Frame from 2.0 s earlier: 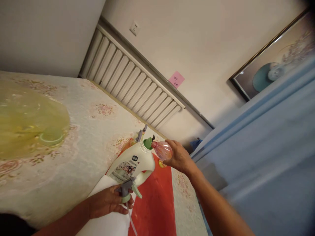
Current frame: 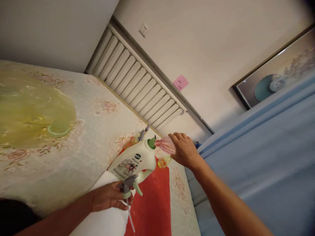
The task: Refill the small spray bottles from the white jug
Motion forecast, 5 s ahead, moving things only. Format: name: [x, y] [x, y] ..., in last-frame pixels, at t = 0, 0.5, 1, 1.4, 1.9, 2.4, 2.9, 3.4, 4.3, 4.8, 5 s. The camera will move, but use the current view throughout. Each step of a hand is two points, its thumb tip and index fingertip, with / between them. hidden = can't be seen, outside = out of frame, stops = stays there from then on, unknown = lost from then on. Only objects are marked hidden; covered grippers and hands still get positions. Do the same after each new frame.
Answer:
pink clear spray bottle: [167, 145] [166, 143] [165, 144] [166, 145] [163, 187] [152, 226] outside outside outside outside outside
grey and green spray head: [129, 184] [129, 183] [130, 183] [129, 184] [122, 182] [134, 159] [143, 167] [146, 190] [146, 192] [143, 197] [141, 193]
left hand: [126, 196]/[132, 189] [126, 196]/[133, 188] [127, 195]/[132, 189] [125, 198]/[131, 192] [125, 199]/[127, 193] [154, 195]/[149, 182] [167, 209]/[161, 188] [158, 226]/[161, 205] [164, 228]/[164, 210] [168, 230]/[163, 210] [167, 227]/[162, 210]
right hand: [175, 151]/[168, 136] [176, 150]/[167, 135] [175, 148]/[167, 135] [175, 151]/[167, 137] [159, 200]/[165, 174] outside/[158, 208] outside/[159, 215] outside/[156, 216] outside/[152, 220] outside/[151, 219] outside/[152, 220]

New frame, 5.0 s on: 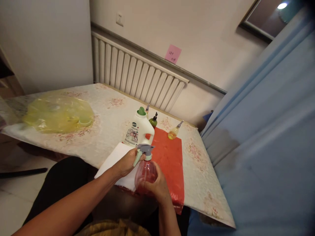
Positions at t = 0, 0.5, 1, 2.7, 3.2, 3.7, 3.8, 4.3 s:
pink clear spray bottle: [146, 174] [147, 175] hidden [152, 126] stops
grey and green spray head: [145, 151] [146, 150] [146, 151] [152, 119] stops
yellow clear spray bottle: [173, 133] [173, 133] [173, 133] [172, 134] [173, 134] [186, 136] [187, 138] [162, 163]
grey and cream spray head: [180, 125] [180, 125] [180, 125] [180, 123] [180, 124] [195, 125] [195, 126] [175, 142]

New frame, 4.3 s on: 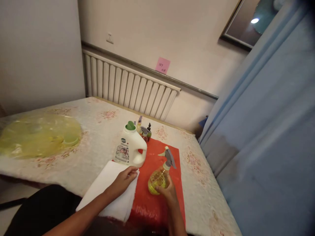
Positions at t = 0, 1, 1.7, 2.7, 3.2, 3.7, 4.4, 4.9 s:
yellow clear spray bottle: [158, 182] [129, 227] [129, 229] [125, 230] [124, 228] [127, 221] [128, 221] [144, 167]
grey and cream spray head: [169, 158] [132, 201] [135, 199] [122, 203] [120, 206] [112, 187] [97, 169] [73, 154]
left hand: [137, 174]/[139, 170] [145, 193]/[150, 187] [145, 198]/[148, 186] [142, 198]/[145, 190] [140, 199]/[138, 191] [138, 181]/[137, 176] [125, 169]/[129, 162] [101, 158]/[104, 157]
right hand: [156, 185]/[161, 170] [132, 225]/[138, 194] [132, 225]/[138, 195] [129, 226]/[136, 195] [129, 227]/[135, 198] [130, 226]/[137, 195] [131, 225]/[139, 193] unknown

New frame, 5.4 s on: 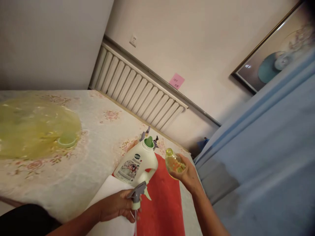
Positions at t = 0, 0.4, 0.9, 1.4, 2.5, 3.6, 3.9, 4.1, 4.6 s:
yellow clear spray bottle: [175, 163] [166, 149] [165, 147] [165, 145] [163, 140] [163, 207] [163, 229] [163, 233] outside
grey and cream spray head: [138, 193] [136, 195] [135, 193] [135, 193] [135, 193] [136, 172] [141, 164] [145, 169] [162, 205]
left hand: [136, 206]/[139, 202] [133, 209]/[138, 202] [132, 204]/[137, 200] [131, 205]/[136, 201] [131, 204]/[137, 200] [138, 185]/[141, 176] [143, 176]/[146, 169] [149, 183]/[150, 174] [167, 226]/[167, 212]
right hand: [171, 170]/[175, 155] [167, 157]/[168, 142] [170, 154]/[167, 139] [172, 151]/[167, 138] [174, 143]/[166, 131] unknown

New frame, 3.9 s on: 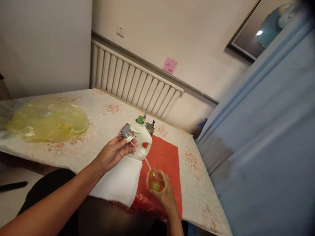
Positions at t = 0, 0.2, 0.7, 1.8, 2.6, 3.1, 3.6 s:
yellow clear spray bottle: [155, 181] [155, 183] [152, 184] [150, 188] [161, 167] [155, 143] hidden
grey and cream spray head: [127, 132] [130, 135] [147, 160] [157, 162] [169, 153] [158, 135] hidden
left hand: [128, 139]/[132, 136] [133, 143]/[135, 140] [149, 171]/[152, 165] [155, 171]/[157, 160] [140, 167]/[141, 164] [132, 173]/[132, 170] [133, 173]/[132, 170]
right hand: [151, 191]/[158, 171] [151, 192]/[158, 172] [148, 194]/[155, 171] [145, 196]/[150, 174] [156, 170]/[159, 161] [150, 144]/[154, 140] unknown

